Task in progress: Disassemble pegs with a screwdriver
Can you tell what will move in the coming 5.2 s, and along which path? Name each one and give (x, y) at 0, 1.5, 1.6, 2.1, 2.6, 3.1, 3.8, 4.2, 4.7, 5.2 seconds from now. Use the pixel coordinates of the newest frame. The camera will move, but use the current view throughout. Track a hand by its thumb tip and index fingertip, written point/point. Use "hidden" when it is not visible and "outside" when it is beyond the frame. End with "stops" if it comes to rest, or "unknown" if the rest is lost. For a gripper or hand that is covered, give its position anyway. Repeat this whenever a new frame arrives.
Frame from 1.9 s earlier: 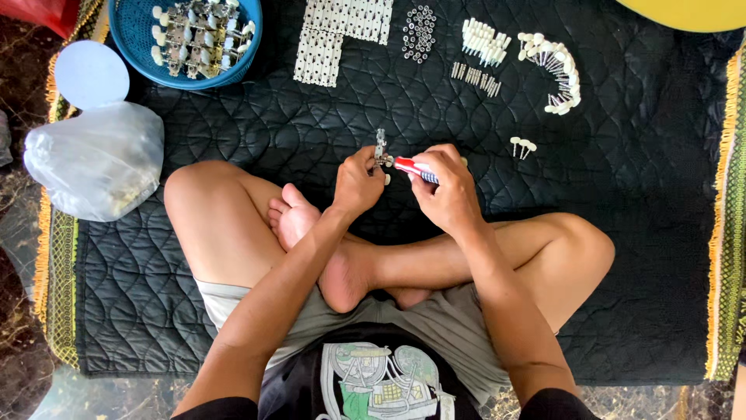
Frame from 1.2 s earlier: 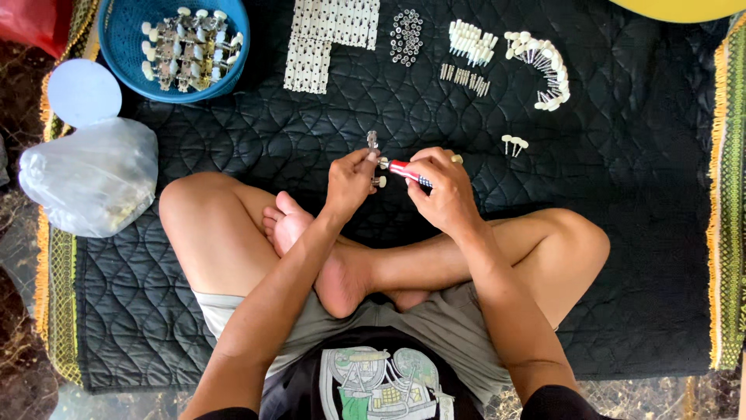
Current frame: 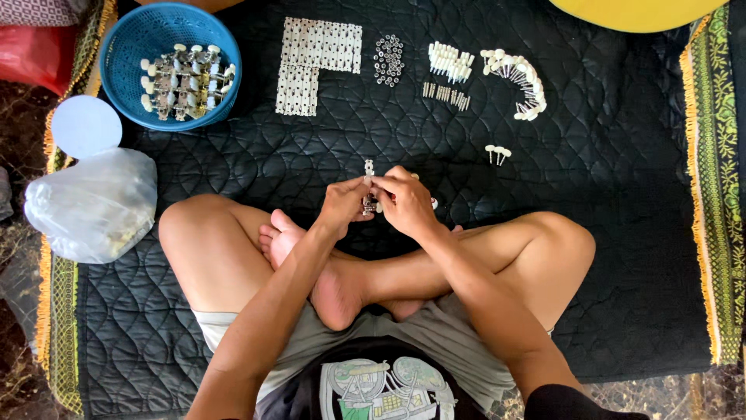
flag-patterned screwdriver: hidden (409, 203) (409, 203) (409, 203) (409, 203) (409, 203) (409, 203) (419, 154) (390, 183) (382, 184)
metal tuner base plate: (369, 184) (363, 169) (362, 168) (362, 169) (365, 168) (368, 167) (374, 161) (347, 154) stops
white-knob tuning peg: hidden (373, 169) (373, 168) (374, 171) (377, 172) (381, 170) (384, 159) (360, 152) (353, 149) (353, 151)
white-knob tuning peg: (378, 207) (375, 187) (375, 186) (379, 189) (380, 190) (383, 187) (389, 177) (369, 168) (361, 162) (362, 165)
metal string post: hidden hidden hidden hidden (407, 133) (474, 110) (470, 106) stops
left hand: (370, 181)/(371, 179) (357, 160)/(370, 160) (357, 160)/(370, 160) (358, 161)/(371, 164) (364, 159)/(376, 164) (367, 162)/(378, 161) (386, 188)/(379, 149) (369, 179)/(359, 151) (361, 173)/(353, 148) (361, 175)/(353, 148)
right hand: (374, 191)/(370, 180) (381, 89)/(385, 87) (381, 93)/(385, 92) (364, 160)/(362, 161) (411, 129)/(406, 122) (476, 104)/(480, 101) (404, 178)/(411, 169) (411, 172)/(414, 163) (387, 186)/(394, 175) (382, 189)/(387, 178)

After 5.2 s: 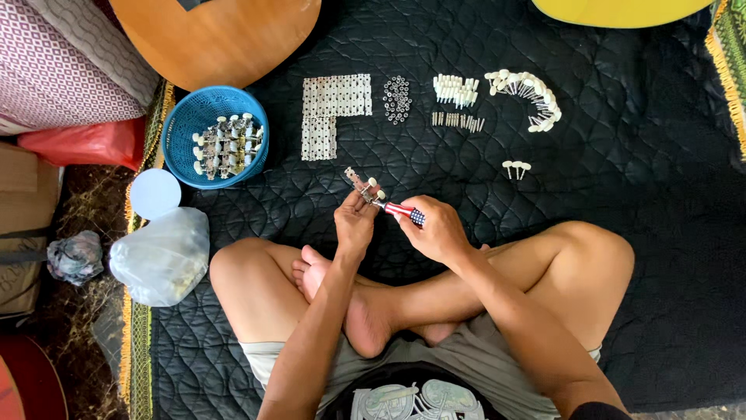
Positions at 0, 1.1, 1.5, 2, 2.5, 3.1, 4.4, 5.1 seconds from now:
metal tuner base plate: (361, 187) (369, 194) stops
white-knob tuning peg: (371, 183) (377, 188) (382, 190) stops
white-knob tuning peg: (380, 195) (381, 201) (383, 202) (381, 203) (384, 204) stops

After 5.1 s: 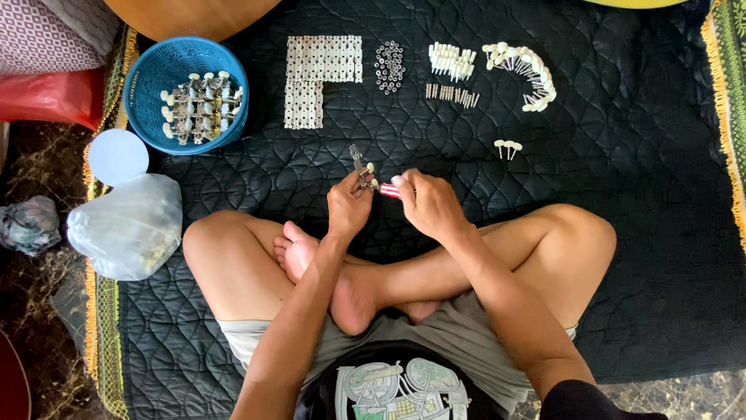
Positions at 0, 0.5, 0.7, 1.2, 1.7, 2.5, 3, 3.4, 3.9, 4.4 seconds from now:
flag-patterned screwdriver: (390, 190) (394, 188) (392, 189) (394, 190) (394, 188) (396, 188) (412, 172) (403, 183) (422, 200) (422, 200)
left hand: (373, 188)/(367, 166) (374, 186)/(369, 167) (375, 190)/(370, 170) (374, 187)/(367, 166) (374, 187)/(367, 167) (372, 187)/(365, 166) (360, 176)/(362, 168) (370, 185)/(374, 178) (374, 189)/(378, 180) (376, 187)/(380, 182)
right hand: (395, 188)/(401, 182) (397, 187)/(396, 180) (396, 189)/(399, 178) (398, 193)/(396, 181) (393, 196)/(393, 181) (400, 193)/(397, 186) (415, 181)/(414, 171) (401, 187)/(405, 180) (379, 194)/(375, 193) (382, 193)/(380, 188)

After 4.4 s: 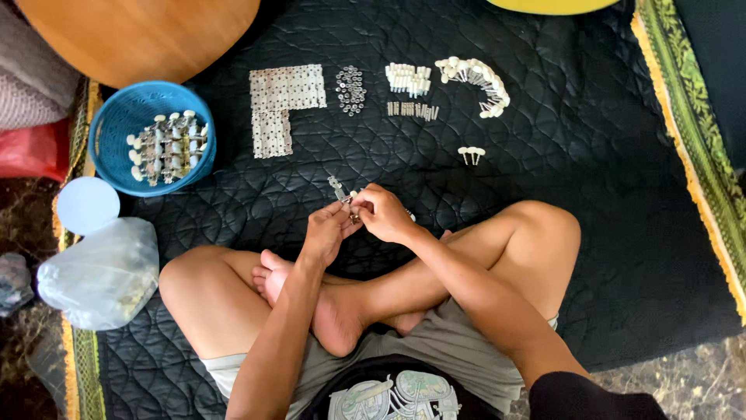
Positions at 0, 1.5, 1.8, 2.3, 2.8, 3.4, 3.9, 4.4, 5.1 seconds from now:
metal tuner base plate: (343, 197) (328, 181) (327, 185) (325, 191) (338, 185) (340, 192) stops
white-knob tuning peg: (353, 195) (337, 177) (335, 182) (334, 187) (349, 183) (351, 188) (354, 194) (411, 125) (491, 112)
white-knob tuning peg: hidden (348, 190) (347, 196) (346, 201) (358, 199) (360, 205) stops
left hand: (349, 206)/(354, 200) (337, 187)/(343, 181) (336, 191)/(341, 185) (333, 196)/(339, 190) (343, 193)/(348, 189) (346, 200)/(352, 194) (347, 203)/(353, 199) (345, 206)/(351, 195) (347, 204)/(352, 192)
right hand: (356, 210)/(353, 206) (344, 185)/(339, 187) (347, 196)/(345, 194) (442, 120)/(446, 114) (438, 110)/(435, 107) (353, 187)/(349, 180) (353, 195)/(349, 188) (416, 125)/(413, 120) (500, 102)/(504, 99)

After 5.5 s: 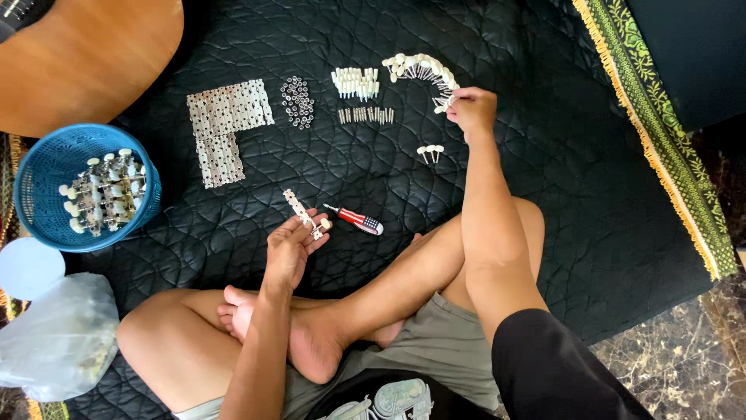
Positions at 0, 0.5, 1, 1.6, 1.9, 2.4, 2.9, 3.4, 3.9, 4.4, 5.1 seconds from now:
metal tuner base plate: (302, 213) (301, 214) (301, 214) (302, 211) (296, 212) (302, 217) (304, 215) (304, 212) (299, 210) (282, 201) (243, 158)
white-knob tuning peg: (324, 224) (325, 224) (325, 224) (325, 220) (319, 219) (319, 221) (459, 86) (453, 96) hidden hidden hidden
left hand: (311, 223)/(315, 210) (310, 223)/(314, 210) (310, 223)/(314, 210) (311, 222)/(313, 207) (302, 218)/(307, 207) (304, 220)/(311, 214) (312, 221)/(316, 213) (315, 220)/(317, 211) (311, 219)/(313, 207) (289, 215)/(291, 206) (280, 211)/(281, 201)
right hand: (451, 98)/(453, 90) (447, 106)/(447, 99) (448, 107)/(446, 101) (324, 200)/(318, 198) (320, 217)/(318, 214) (318, 223)/(315, 218) (455, 84)/(454, 80) (458, 96)/(452, 91) (336, 176)/(332, 173) (287, 189)/(283, 188) (247, 149)/(248, 147)

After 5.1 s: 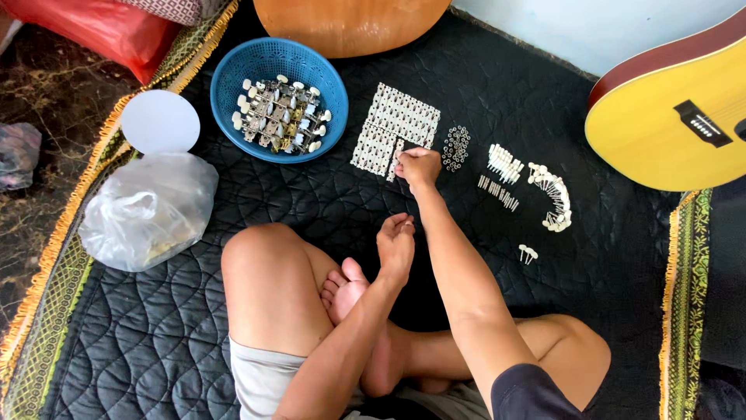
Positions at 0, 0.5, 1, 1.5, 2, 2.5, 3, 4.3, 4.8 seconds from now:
flag-patterned screwdriver: (455, 274) (455, 274) (455, 274) (455, 274) (455, 274) (455, 274) hidden (458, 267) (471, 256)
three-peg tuner assembly: hidden hidden hidden (276, 110) (267, 104) (431, 201) (484, 262) (451, 249) (449, 249)
left hand: (407, 224)/(406, 215) (410, 226)/(411, 217) (407, 224)/(413, 219) (383, 221)/(392, 215) (388, 224)/(397, 215) (402, 216)/(409, 199) (463, 256)/(473, 237) (448, 241)/(449, 221) (449, 242)/(449, 220)
right hand: (398, 154)/(399, 153) (394, 151)/(398, 151) (303, 110)/(297, 105) (257, 119)/(258, 111) (266, 102)/(267, 94) (437, 199)/(437, 191) (489, 260)/(484, 254) (466, 277)/(472, 261) (470, 277)/(476, 272)

